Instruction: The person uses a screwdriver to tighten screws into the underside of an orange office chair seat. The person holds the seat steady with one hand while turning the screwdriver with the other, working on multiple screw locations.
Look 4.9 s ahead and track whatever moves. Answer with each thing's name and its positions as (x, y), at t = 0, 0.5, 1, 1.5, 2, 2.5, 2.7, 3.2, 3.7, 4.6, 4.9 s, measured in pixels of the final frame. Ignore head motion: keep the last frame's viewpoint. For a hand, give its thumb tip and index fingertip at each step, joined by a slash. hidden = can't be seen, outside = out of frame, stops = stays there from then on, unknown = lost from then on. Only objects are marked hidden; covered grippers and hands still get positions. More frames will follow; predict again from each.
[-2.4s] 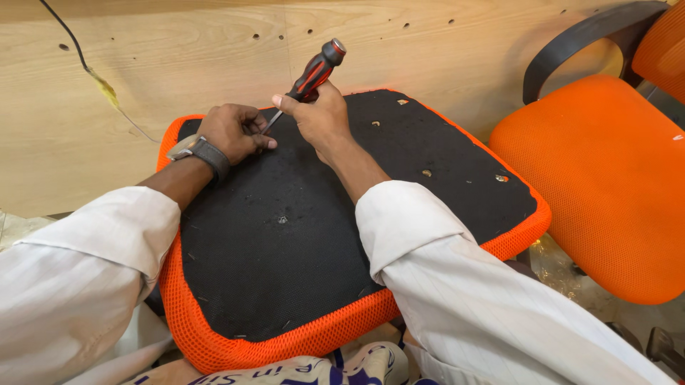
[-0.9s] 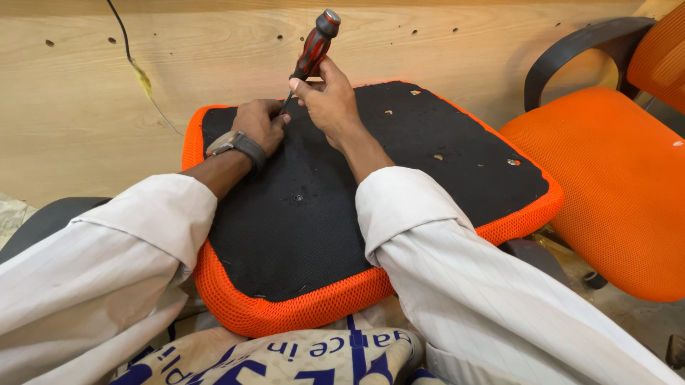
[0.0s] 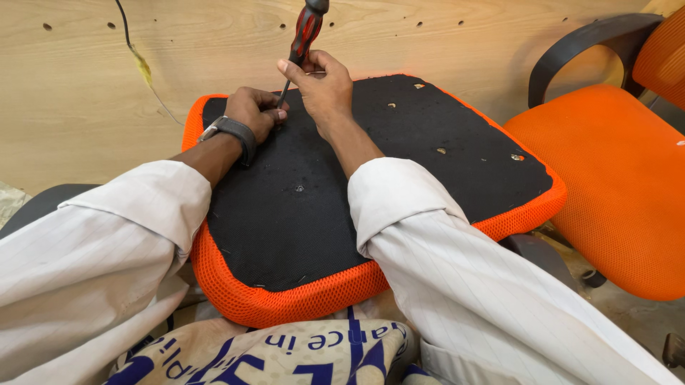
red and black screwdriver: (300, 45) (294, 47) (306, 48) (316, 56) (322, 54) (326, 55) (329, 58) (292, 43) (297, 49) (339, 87) (341, 85)
left hand: (284, 115)/(284, 110) (287, 117)/(282, 111) (285, 116)/(283, 111) (285, 118)/(283, 112) (286, 120)/(283, 114) (289, 118)/(286, 111) (289, 119)/(285, 110) (292, 122)/(285, 117) (289, 120)/(285, 111) (291, 128)/(290, 115) (293, 124)/(291, 116)
right hand: (279, 63)/(291, 63) (284, 63)/(288, 49) (292, 65)/(298, 50) (291, 72)/(295, 72) (296, 67)/(311, 69) (303, 69)/(316, 66) (307, 70)/(323, 65) (274, 58)/(289, 58) (278, 70)/(289, 69) (336, 67)/(350, 72) (334, 69)/(354, 73)

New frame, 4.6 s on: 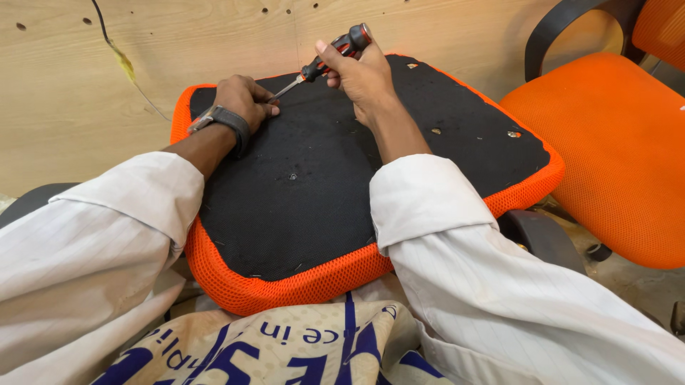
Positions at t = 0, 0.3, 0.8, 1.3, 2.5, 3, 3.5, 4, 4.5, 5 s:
red and black screwdriver: (321, 64) (323, 62) (330, 98) (323, 100) (309, 70) (299, 62) (296, 57) (287, 55) (296, 55) (298, 51)
orange chair seat with black underside: (354, 173) (354, 173) (355, 174) (347, 181) (352, 194) stops
left hand: (276, 112)/(274, 99) (277, 108)/(275, 100) (277, 110)/(275, 102) (272, 114)/(270, 109) (273, 114)/(271, 115) (280, 123)/(276, 117) (280, 128)/(280, 121) (280, 128)/(273, 127) (277, 124)/(276, 122) (277, 123)/(273, 119)
right hand: (317, 42)/(333, 49) (315, 44)/(337, 49) (362, 102)/(397, 80) (405, 80)/(430, 76) (331, 37)/(327, 42) (286, 69)/(290, 60) (279, 64)/(290, 62) (275, 62)/(277, 60) (284, 60)/(286, 64) (285, 57)/(287, 61)

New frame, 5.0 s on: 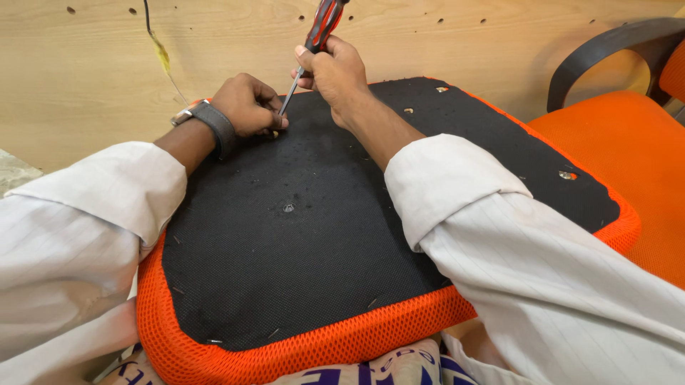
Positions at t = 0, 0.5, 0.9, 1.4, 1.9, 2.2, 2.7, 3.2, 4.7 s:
red and black screwdriver: (312, 43) (305, 42) (301, 34) (290, 43) (283, 39) (284, 39) (302, 42) (280, 46) (294, 42)
left hand: (282, 124)/(279, 119) (279, 130)/(276, 121) (281, 125)/(277, 120) (285, 130)/(282, 124) (289, 129)/(275, 120) (290, 131)/(275, 126) (285, 134)/(279, 125) (279, 110)/(292, 92) (285, 129)/(277, 119)
right hand: (297, 49)/(300, 54) (292, 51)/(294, 43) (286, 46)/(292, 35) (266, 57)/(286, 52) (280, 49)/(280, 33) (264, 37)/(273, 54) (288, 55)/(292, 55) (278, 57)/(276, 31) (274, 53)/(284, 46)

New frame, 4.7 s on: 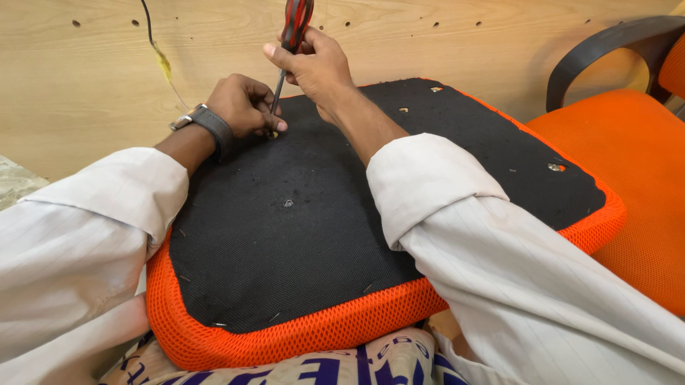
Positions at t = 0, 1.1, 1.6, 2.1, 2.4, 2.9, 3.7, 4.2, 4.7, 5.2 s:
red and black screwdriver: (290, 40) (283, 42) (280, 41) (274, 38) (286, 40) (282, 38) (269, 32) (285, 34) (282, 35) (290, 35)
left hand: (283, 127)/(275, 117) (286, 128)/(269, 119) (285, 121)/(281, 108) (283, 127)/(277, 113) (283, 130)/(272, 114) (282, 121)/(280, 103) (283, 126)/(271, 112) (278, 126)/(278, 110) (287, 126)/(275, 117) (287, 129)/(271, 115)
right hand: (270, 51)/(280, 44) (264, 54)/(277, 50) (266, 50)/(274, 52) (271, 52)/(261, 31) (261, 44)/(275, 30) (262, 44)/(274, 40) (262, 43)/(263, 15) (264, 44)/(280, 44) (265, 44)/(281, 37) (278, 47)/(288, 43)

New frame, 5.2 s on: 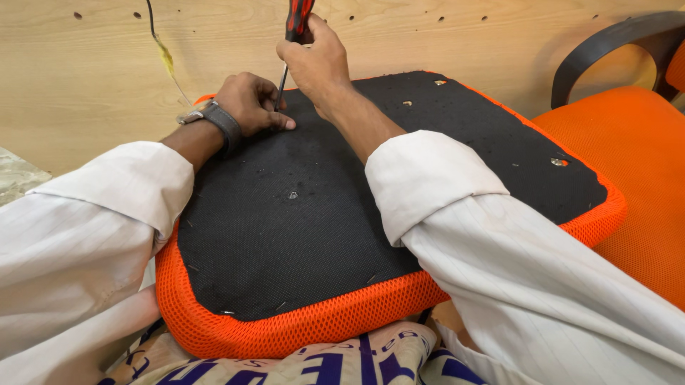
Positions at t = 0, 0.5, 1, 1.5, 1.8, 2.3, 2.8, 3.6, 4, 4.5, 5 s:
red and black screwdriver: (293, 34) (288, 38) (283, 36) (288, 36) (284, 36) (285, 34) (278, 33) (282, 35) (275, 35) (277, 32) (280, 32)
left hand: (289, 128)/(274, 114) (278, 122)/(285, 101) (286, 128)/(281, 107) (285, 124)/(281, 110) (288, 123)/(276, 110) (290, 118)/(285, 104) (286, 114)/(285, 102) (284, 119)/(274, 110) (283, 118)/(281, 107) stops
right hand: (281, 46)/(292, 43) (275, 51)/(287, 44) (265, 39)/(282, 34) (284, 46)/(285, 23) (264, 51)/(288, 25) (263, 49)/(283, 16) (268, 44)/(275, 14) (256, 49)/(278, 47) (263, 51)/(271, 24) (264, 48)/(270, 18) (268, 47)/(269, 17)

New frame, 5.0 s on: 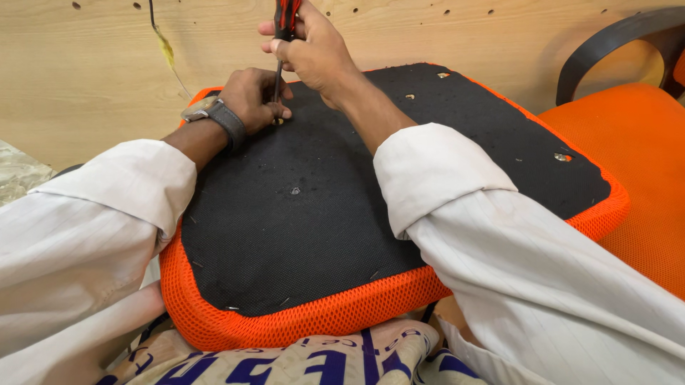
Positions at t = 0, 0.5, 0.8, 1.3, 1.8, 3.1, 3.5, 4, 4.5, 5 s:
red and black screwdriver: (284, 28) (285, 30) (283, 32) (293, 30) (305, 31) (273, 34) (290, 32) (288, 33) (284, 31) (278, 29)
left hand: (288, 115)/(282, 101) (287, 119)/(282, 97) (286, 116)/(284, 92) (289, 106)/(290, 87) (283, 104)/(290, 87) (289, 111)/(280, 94) stops
right hand: (271, 43)/(272, 12) (263, 42)/(273, 24) (266, 51)/(274, 27) (282, 38)/(281, 13) (278, 35)/(302, 45) (258, 50)/(267, 36) (271, 39)/(278, 13) (272, 37)/(275, 24) (251, 44)/(275, 30) (265, 50)/(270, 21)

